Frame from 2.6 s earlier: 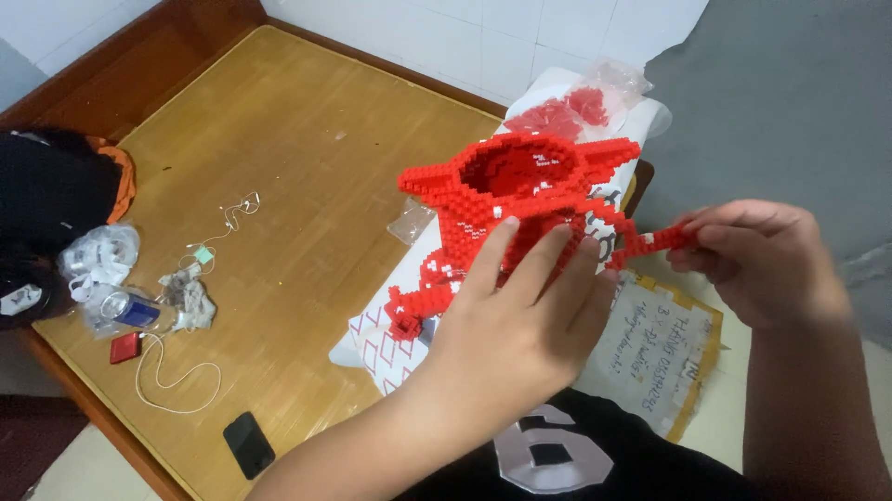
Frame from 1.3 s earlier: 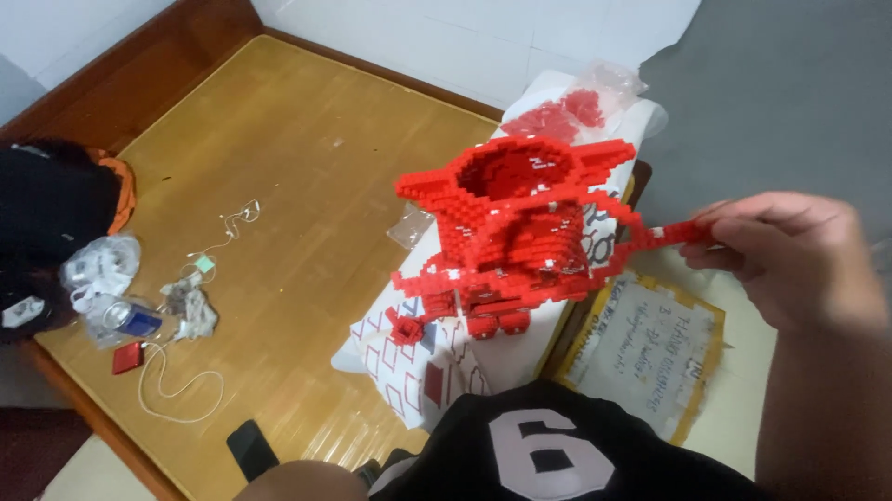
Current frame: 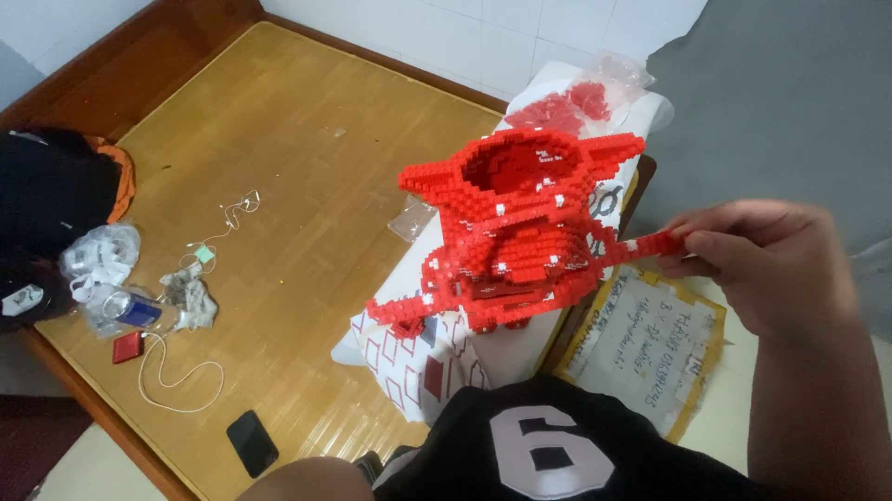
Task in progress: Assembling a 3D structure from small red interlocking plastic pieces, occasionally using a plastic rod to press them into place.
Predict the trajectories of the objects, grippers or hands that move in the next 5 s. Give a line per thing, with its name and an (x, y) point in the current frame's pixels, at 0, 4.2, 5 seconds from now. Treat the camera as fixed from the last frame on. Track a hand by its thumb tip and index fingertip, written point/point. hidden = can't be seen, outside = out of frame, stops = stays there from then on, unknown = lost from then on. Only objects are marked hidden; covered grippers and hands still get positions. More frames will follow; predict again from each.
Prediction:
right hand: (688, 233)/(677, 235) (486, 195)/(490, 201) (499, 185)/(498, 177)

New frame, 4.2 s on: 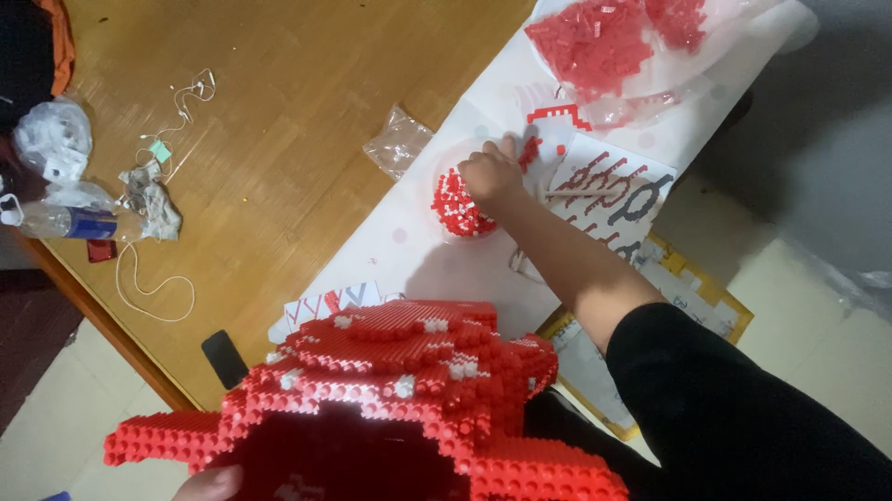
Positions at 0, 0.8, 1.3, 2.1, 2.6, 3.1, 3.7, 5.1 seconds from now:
small red brick: hidden (477, 170) (727, 263) outside outside outside outside outside
right hand: (468, 169)/(472, 178) (471, 189)/(473, 173) (730, 275)/(759, 252) outside outside outside outside outside

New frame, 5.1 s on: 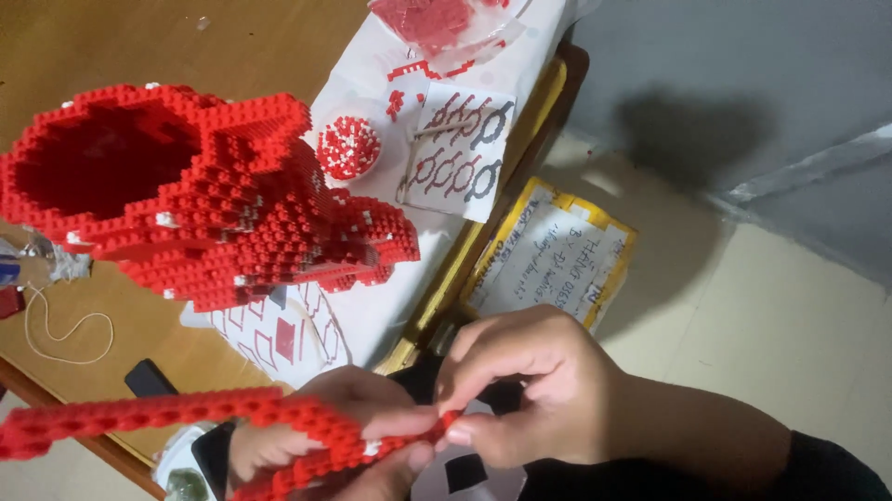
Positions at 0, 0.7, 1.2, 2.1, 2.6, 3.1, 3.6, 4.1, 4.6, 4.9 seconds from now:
red brick ring with two arms: (209, 445) (244, 355) (284, 288) (506, 294) (449, 351) (93, 198) outside (65, 119) (102, 130) (122, 136)
small red brick: (449, 419) (523, 342) (543, 296) (677, 190) hidden hidden hidden hidden hidden hidden
left hand: (436, 448)/(430, 413) (350, 414)/(376, 335) (275, 325)/(302, 251) outside/(413, 412) (367, 326)/(393, 318) outside/(23, 271) outside outside outside outside
right hand: (443, 431)/(441, 417) (516, 365)/(515, 358) (550, 326)/(527, 328) (677, 209)/(655, 212) (470, 256)/(424, 200) (488, 225)/(492, 166) (233, 190)/(214, 94) (248, 88)/(260, 49) (226, 100)/(247, 76) (264, 115)/(276, 72)

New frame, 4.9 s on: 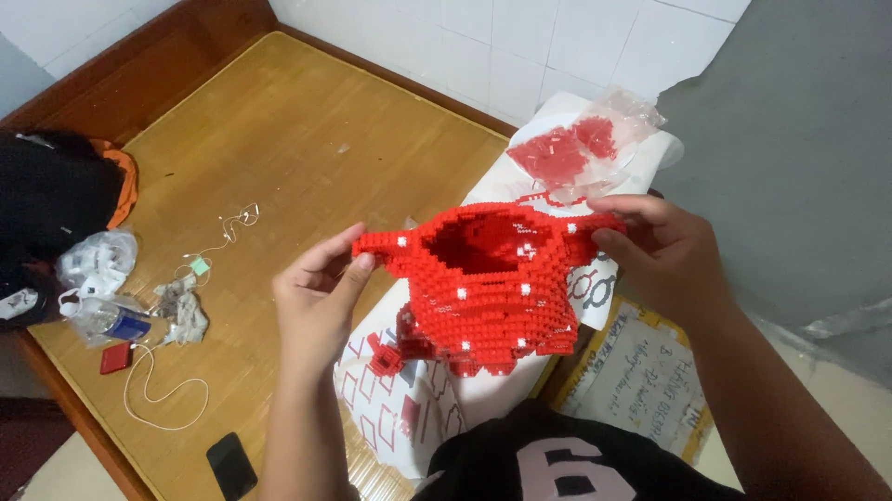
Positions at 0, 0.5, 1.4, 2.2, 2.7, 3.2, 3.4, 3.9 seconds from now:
large hollow red brick figure: (488, 289) (488, 289) (495, 307) stops
left hand: (374, 259)/(360, 228) (359, 253)/(362, 231) (373, 277)/(378, 288) (379, 282)/(394, 289) (399, 269)/(404, 283) (404, 275)/(409, 279) (408, 274)/(410, 288) (409, 251)/(409, 294)
right hand: (600, 236)/(599, 209) (612, 230)/(603, 213) (605, 211)/(597, 199) (574, 204)/(569, 217) (574, 207)/(566, 220) (576, 202)/(571, 218) (557, 192)/(571, 213) (550, 183)/(574, 220)

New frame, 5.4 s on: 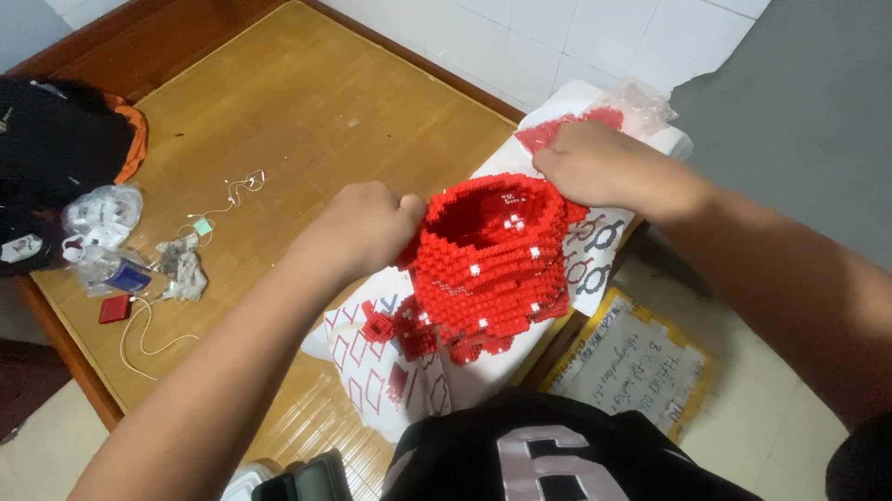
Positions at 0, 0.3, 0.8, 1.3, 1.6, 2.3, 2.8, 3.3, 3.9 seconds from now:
red brick ring with two arms: (488, 216) (488, 214) (488, 214) (485, 216) (487, 210) (486, 211) (487, 209) (487, 218) (527, 188)
large hollow red brick figure: (488, 267) (487, 266) (490, 267) (487, 266) (488, 263) (489, 259) (489, 258) (493, 258) (561, 207)
left hand: (421, 204)/(407, 246) (419, 203)/(407, 238) (416, 180)/(408, 245) (393, 198)/(391, 255) (390, 178)/(381, 246) (367, 218)/(365, 289) (363, 224)/(361, 278) (359, 234)/(365, 294) (575, 227)/(510, 121)
right hand: (544, 156)/(560, 193) (548, 157)/(559, 192) (552, 110)/(563, 190) (568, 140)/(576, 185) (606, 98)/(594, 181) (608, 171)/(622, 212) (608, 180)/(623, 208) (655, 177)/(628, 234) (611, 243)/(624, 238)

